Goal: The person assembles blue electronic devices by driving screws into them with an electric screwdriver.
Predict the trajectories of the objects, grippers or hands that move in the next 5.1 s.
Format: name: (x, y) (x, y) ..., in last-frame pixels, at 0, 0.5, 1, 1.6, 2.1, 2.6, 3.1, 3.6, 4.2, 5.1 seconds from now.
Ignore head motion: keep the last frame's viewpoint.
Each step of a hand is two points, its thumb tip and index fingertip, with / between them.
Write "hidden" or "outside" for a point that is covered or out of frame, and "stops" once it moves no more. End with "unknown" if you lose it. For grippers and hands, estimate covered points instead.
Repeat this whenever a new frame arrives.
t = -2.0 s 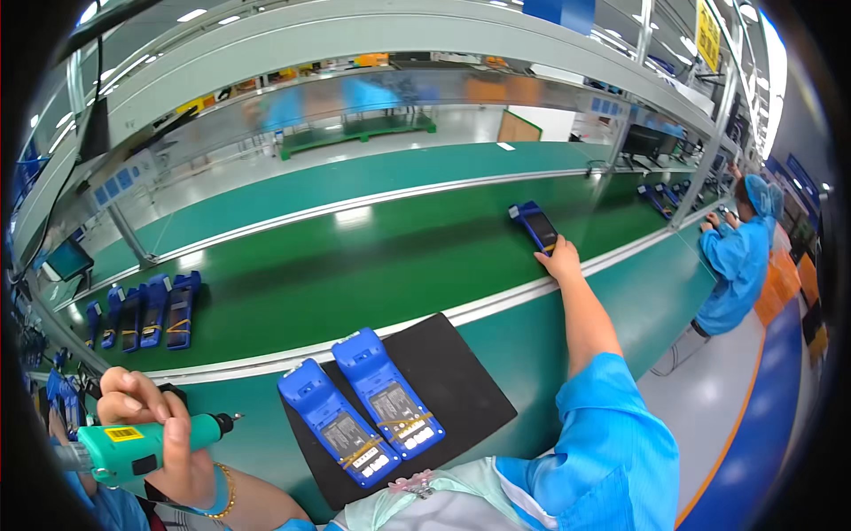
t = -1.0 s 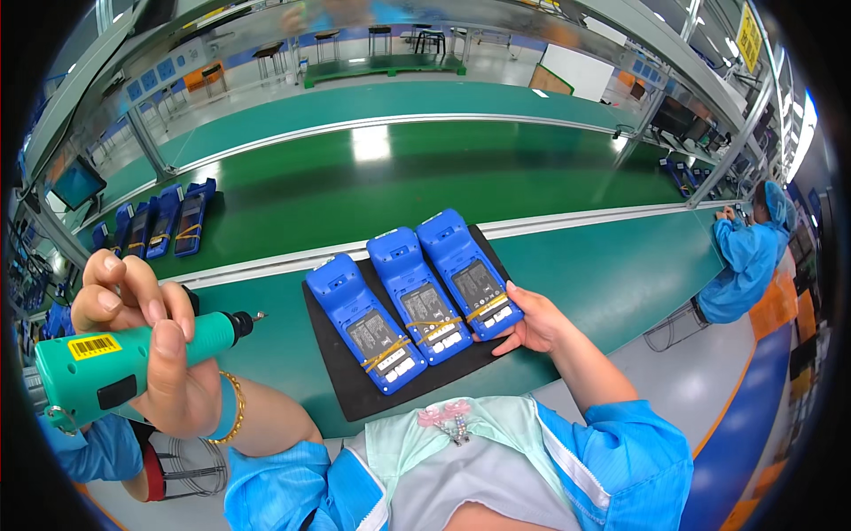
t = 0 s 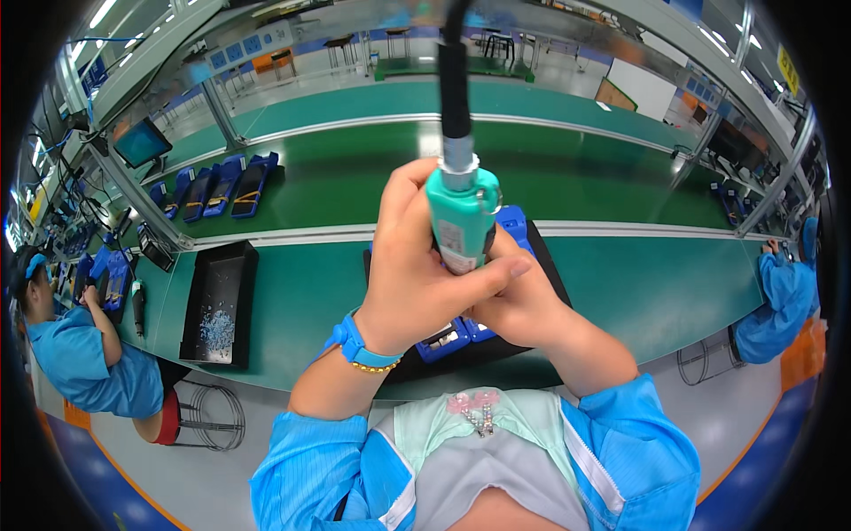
teal electric screwdriver: (461, 219) (520, 247) (515, 244) (473, 247) (460, 259) (465, 262) (458, 266) (447, 276) stops
left hand: (505, 261)/(479, 189) (398, 256)/(393, 217) (420, 375)/(419, 348) (422, 372)/(410, 339) (435, 371)/(411, 338) stops
right hand: (450, 304)/(446, 209) (571, 234)/(457, 260) (577, 235)/(470, 284) (528, 225)/(429, 282) (525, 264)/(423, 287) (547, 265)/(421, 293) (540, 251)/(417, 295) (504, 263)/(412, 303) (468, 274)/(408, 308) (483, 280)/(413, 309)

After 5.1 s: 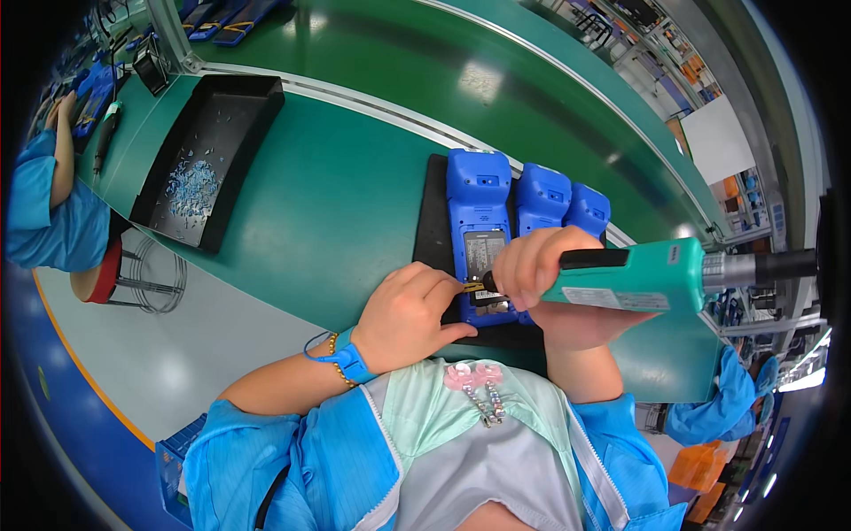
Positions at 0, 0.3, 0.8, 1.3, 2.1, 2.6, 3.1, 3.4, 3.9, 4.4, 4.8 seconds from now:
teal electric screwdriver: (614, 277) (657, 266) (635, 263) (626, 263) (608, 271) (654, 268) (638, 267) (636, 268) (631, 272) (624, 273) (668, 268)
left hand: (466, 332)/(459, 290) (466, 330)/(461, 285) (482, 330)/(499, 287) (481, 329)/(495, 289) (479, 325)/(497, 293) (480, 326)/(498, 289) (497, 330)/(515, 298) (497, 328)/(515, 298) unknown
right hand: (661, 309)/(546, 286) (710, 295)/(603, 267) (675, 303)/(575, 263) (666, 296)/(562, 266) (634, 282)/(548, 279) (696, 306)/(594, 266) (671, 300)/(581, 269) (667, 301)/(579, 261) (667, 297)/(573, 273) (661, 285)/(564, 282) (711, 297)/(620, 271)

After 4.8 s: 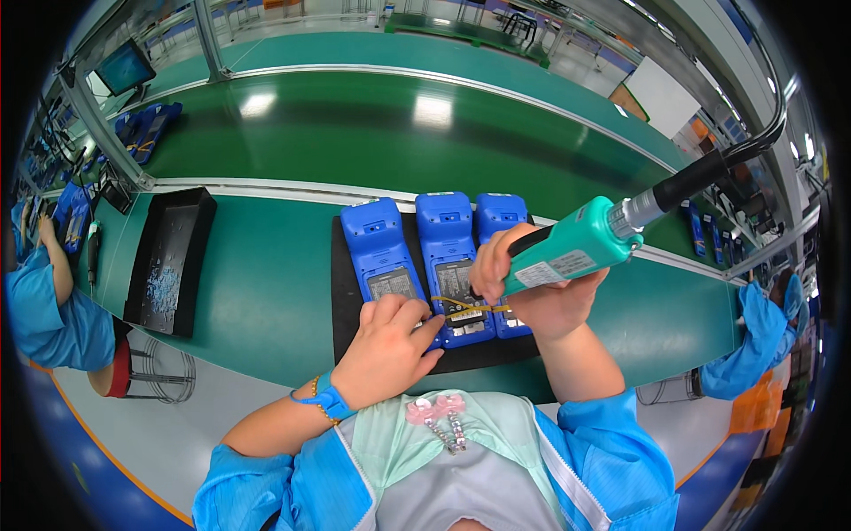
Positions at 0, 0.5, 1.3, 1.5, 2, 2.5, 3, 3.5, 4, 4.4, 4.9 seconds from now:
teal electric screwdriver: (561, 250) (572, 258) (557, 269) (549, 275) (581, 254) (582, 261) (579, 261) (572, 267) (607, 258) (624, 259) (616, 260)
left hand: (435, 358)/(443, 324) (454, 359)/(471, 322) (451, 355)/(469, 321) (449, 353)/(469, 320) (451, 354)/(469, 320) (477, 367)/(500, 329) (478, 365)/(498, 326) (478, 364)/(498, 326) (480, 364)/(498, 328) (499, 370)/(526, 328) (499, 369)/(525, 326)
right hand: (633, 262)/(505, 272) (618, 277)/(518, 274) (593, 286)/(503, 280) (583, 281)/(502, 288) (637, 272)/(524, 276) (624, 282)/(531, 272) (616, 284)/(526, 272) (614, 283)/(518, 285) (657, 267)/(555, 270) (658, 276)/(579, 268) (652, 280)/(571, 269)

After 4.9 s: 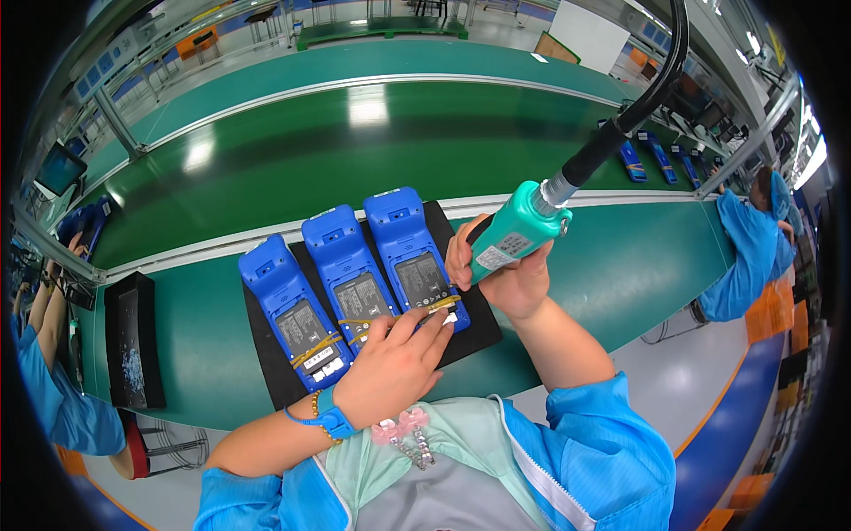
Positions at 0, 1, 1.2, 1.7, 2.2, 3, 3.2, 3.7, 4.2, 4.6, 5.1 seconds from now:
teal electric screwdriver: (513, 235) (543, 236) (545, 253) (551, 272) (544, 282) (536, 286) (565, 282) (526, 304) (500, 306) (488, 327) (491, 313)
left hand: (436, 376)/(450, 326) (435, 375)/(450, 326) (435, 376)/(451, 327) (435, 375)/(456, 330) (435, 374)/(454, 329) (435, 373)/(453, 328) (436, 376)/(455, 331) (415, 383)/(426, 351) (417, 381)/(427, 349) (421, 380)/(428, 356) (421, 378)/(430, 350)
right hand: (565, 248)/(465, 259) (606, 257)/(484, 263) (597, 264)/(492, 281) (595, 280)/(496, 296) (585, 293)/(487, 302) (571, 289)/(480, 308) (611, 289)/(496, 296) (568, 302)/(457, 330) (546, 317)/(440, 330) (452, 327)/(433, 346) (536, 310)/(434, 336)

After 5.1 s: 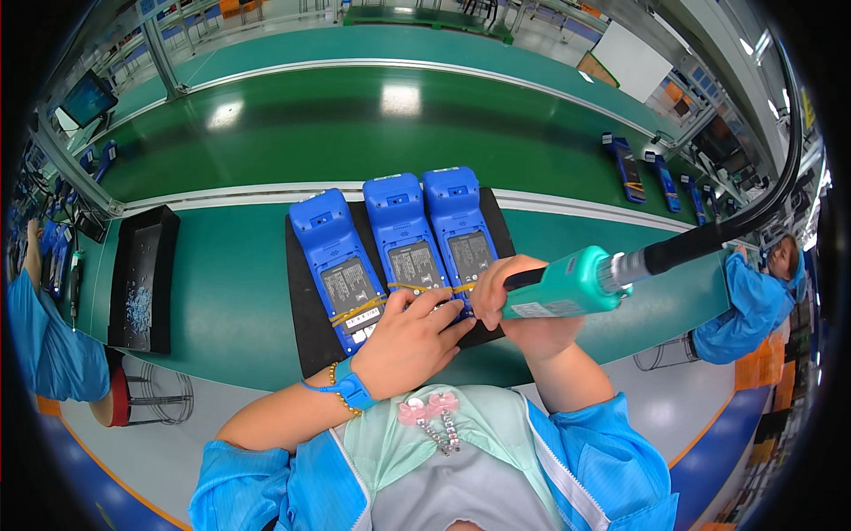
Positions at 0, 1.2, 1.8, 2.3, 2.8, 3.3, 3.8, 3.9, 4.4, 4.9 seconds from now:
teal electric screwdriver: (558, 287) (552, 281) (542, 297) (567, 282) (514, 295) (491, 301) (480, 340) (476, 330) (499, 309) (491, 303)
left hand: (455, 353)/(469, 326) (432, 350)/(442, 324) (432, 348)/(442, 322) (429, 349)/(439, 325) (403, 364)/(415, 338) (403, 362)/(416, 339) (403, 363)/(411, 346) (402, 362)/(412, 343) (403, 362)/(411, 345) (392, 363)/(397, 343)
right hand: (600, 286)/(498, 304) (602, 296)/(490, 298) (550, 292)/(478, 311) (631, 291)/(499, 298) (582, 303)/(445, 321) (537, 313)/(431, 319) (413, 343)/(415, 346) (424, 336)/(416, 343) (573, 320)/(429, 331) (552, 308)/(424, 326)

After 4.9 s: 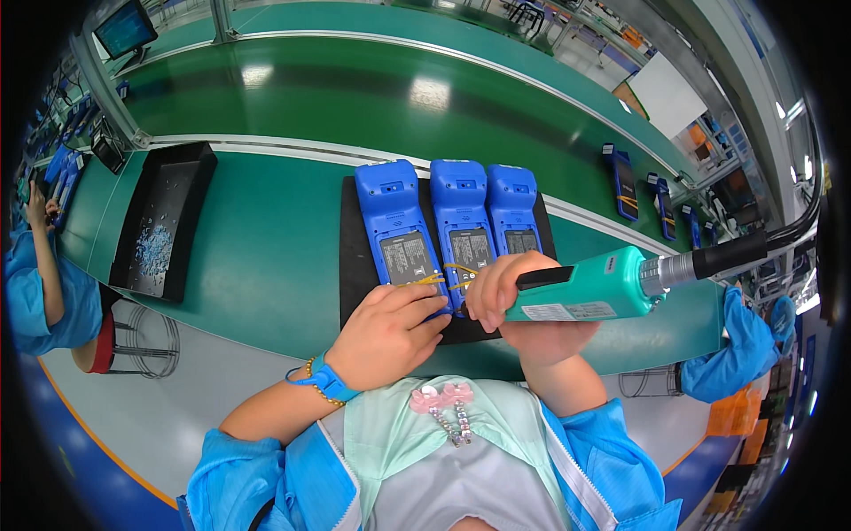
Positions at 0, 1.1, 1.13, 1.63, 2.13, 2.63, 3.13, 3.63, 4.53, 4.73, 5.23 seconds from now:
teal electric screwdriver: (578, 289) (547, 298) (546, 295) (563, 281) (554, 291) (543, 311) (584, 276) (568, 242) (586, 260) (586, 268) (559, 239)
left hand: (435, 342)/(445, 322) (431, 338)/(445, 319) (431, 339)/(445, 319) (431, 337)/(443, 320) (428, 338)/(442, 321) (427, 338)/(442, 320) (428, 335)/(444, 319) (417, 332)/(442, 321) stops
right hand: (629, 299)/(509, 305) (560, 292)/(479, 314) (566, 290)/(479, 312) (620, 294)/(497, 298) (588, 292)/(485, 305) (550, 294)/(478, 322) (652, 297)/(518, 295) (619, 252)/(513, 269) (624, 273)/(520, 290) (620, 275)/(520, 291) (602, 238)/(499, 285)

